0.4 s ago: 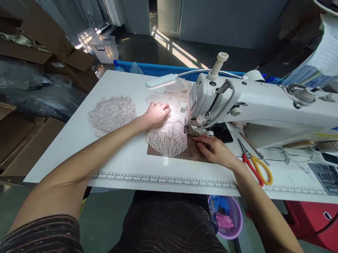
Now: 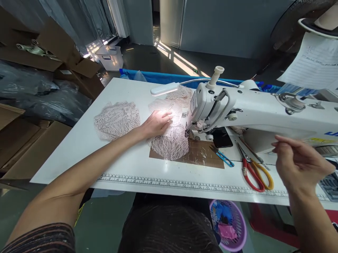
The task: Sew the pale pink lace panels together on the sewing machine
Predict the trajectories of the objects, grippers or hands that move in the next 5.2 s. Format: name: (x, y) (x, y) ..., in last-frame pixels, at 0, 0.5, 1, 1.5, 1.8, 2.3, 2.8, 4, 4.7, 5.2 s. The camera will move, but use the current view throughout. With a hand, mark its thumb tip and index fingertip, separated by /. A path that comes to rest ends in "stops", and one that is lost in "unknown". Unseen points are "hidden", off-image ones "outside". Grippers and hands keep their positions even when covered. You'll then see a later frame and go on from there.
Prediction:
blue thread snips: (223, 157) (223, 157) (223, 157) (223, 157) (223, 157) (223, 157) (223, 157) (222, 155) (196, 142) (188, 140)
left hand: (170, 123)/(172, 122) (180, 142)/(180, 143) (177, 147)/(179, 147) (180, 148)/(184, 148) (181, 147)/(186, 144) (183, 153)/(186, 149) (183, 152)/(183, 152) (184, 147)/(184, 144) (186, 143)/(183, 130) (184, 142)/(182, 130)
right hand: (280, 145)/(276, 136) (204, 150)/(196, 148) (191, 155)/(183, 152) (192, 155)/(184, 153) (192, 156)/(183, 153) (198, 148)/(190, 143) (193, 149)/(185, 142) (217, 157)/(218, 152) (196, 141)/(193, 146) (186, 141)/(188, 143)

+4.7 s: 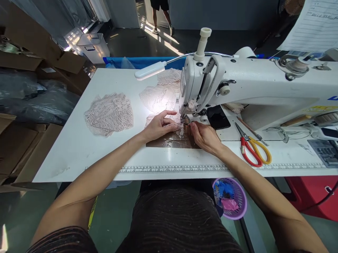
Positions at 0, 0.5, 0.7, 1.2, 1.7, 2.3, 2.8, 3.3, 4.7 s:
pale pink lace panel: (165, 124) (163, 124) (163, 123) (164, 125) (164, 124) (165, 125) (164, 124) (163, 121) (162, 117)
blue thread snips: (191, 127) (183, 125) (182, 125) (193, 130) (214, 132) stops
left hand: (180, 128)/(177, 116) (178, 127)/(176, 116) (177, 127)/(174, 116) (178, 139)/(180, 127) (177, 137)/(178, 138) (178, 138)/(179, 138) (181, 141)/(178, 139) (180, 141)/(179, 134) (177, 137)/(179, 125)
right hand: (190, 126)/(189, 131) (181, 126)/(184, 129) (181, 125)/(184, 129) (195, 133)/(194, 134) (189, 130)/(183, 127) (188, 134)/(180, 131) (187, 136)/(180, 132) (186, 132)/(180, 127) (189, 129)/(184, 126)

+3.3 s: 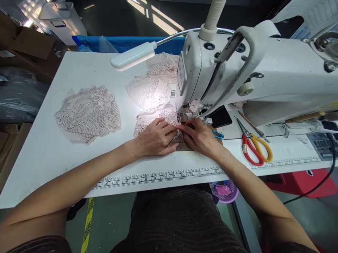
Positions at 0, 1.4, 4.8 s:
left hand: (178, 144)/(177, 135) (175, 139)/(176, 124) (153, 119)/(156, 111)
right hand: (185, 133)/(177, 127) (189, 130)/(182, 126) (209, 105)/(202, 113)

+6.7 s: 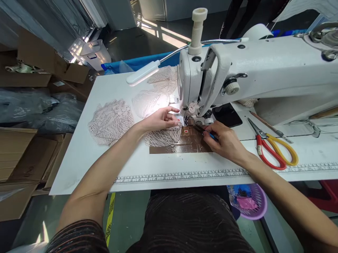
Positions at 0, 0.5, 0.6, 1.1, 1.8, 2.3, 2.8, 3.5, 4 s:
pale pink lace panel: (163, 134) (163, 133) (163, 133) (164, 133) (165, 133) (165, 133) (164, 130) (164, 125) (164, 132)
pale pink lace panel: (151, 103) (151, 103) (151, 103) (151, 103) (151, 103) (151, 103) (151, 105) (158, 94) (158, 94)
blue thread snips: (207, 133) (206, 133) (206, 132) (195, 122) (187, 123) (185, 123) (206, 132) (206, 137) (192, 123)
left hand: (179, 125)/(179, 116) (180, 124)/(180, 117) (180, 124)/(181, 117) (180, 127)/(181, 120) (182, 126)/(181, 117) (181, 126)/(180, 116) (161, 110)/(156, 111) (179, 122)/(175, 120) (183, 129)/(183, 120)
right hand: (206, 135)/(205, 138) (204, 134)/(204, 138) (203, 134)/(204, 138) (194, 124)/(197, 131) (187, 122)/(191, 129) (185, 122)/(190, 129) (209, 132)/(211, 140) (209, 136)/(213, 145) (194, 123)/(197, 132)

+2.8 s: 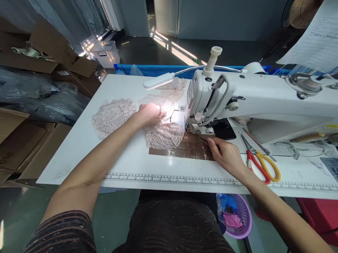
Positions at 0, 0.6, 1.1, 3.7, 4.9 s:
pale pink lace panel: (165, 134) (166, 129) (166, 135) (169, 122) (169, 122)
pale pink lace panel: (158, 109) (167, 100) (167, 100) hidden hidden
blue thread snips: (205, 141) (204, 145) (193, 131) hidden (216, 147)
left hand: (165, 115)/(161, 115) (181, 128)/(177, 126) (185, 135)/(185, 127) unknown
right hand: (208, 140)/(208, 149) (208, 144)/(209, 154) (194, 131)/(196, 140) (206, 136)/(205, 140) unknown

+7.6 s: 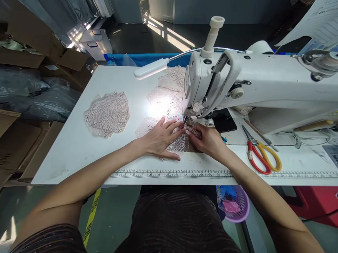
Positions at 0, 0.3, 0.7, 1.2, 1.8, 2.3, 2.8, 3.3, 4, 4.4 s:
left hand: (180, 163)/(186, 133) (178, 138)/(180, 131) (181, 144)/(180, 143) (180, 144)/(181, 143) (181, 144)/(182, 143) (180, 145)/(181, 145) (180, 139)/(182, 134) (178, 136)/(181, 129) (181, 138)/(183, 129) (179, 137)/(184, 128)
right hand: (191, 135)/(191, 135) (187, 141)/(186, 141) (191, 135)/(187, 134) (189, 135)/(181, 129) (192, 133)/(183, 128) (191, 136)/(182, 130) (191, 142)/(181, 139) stops

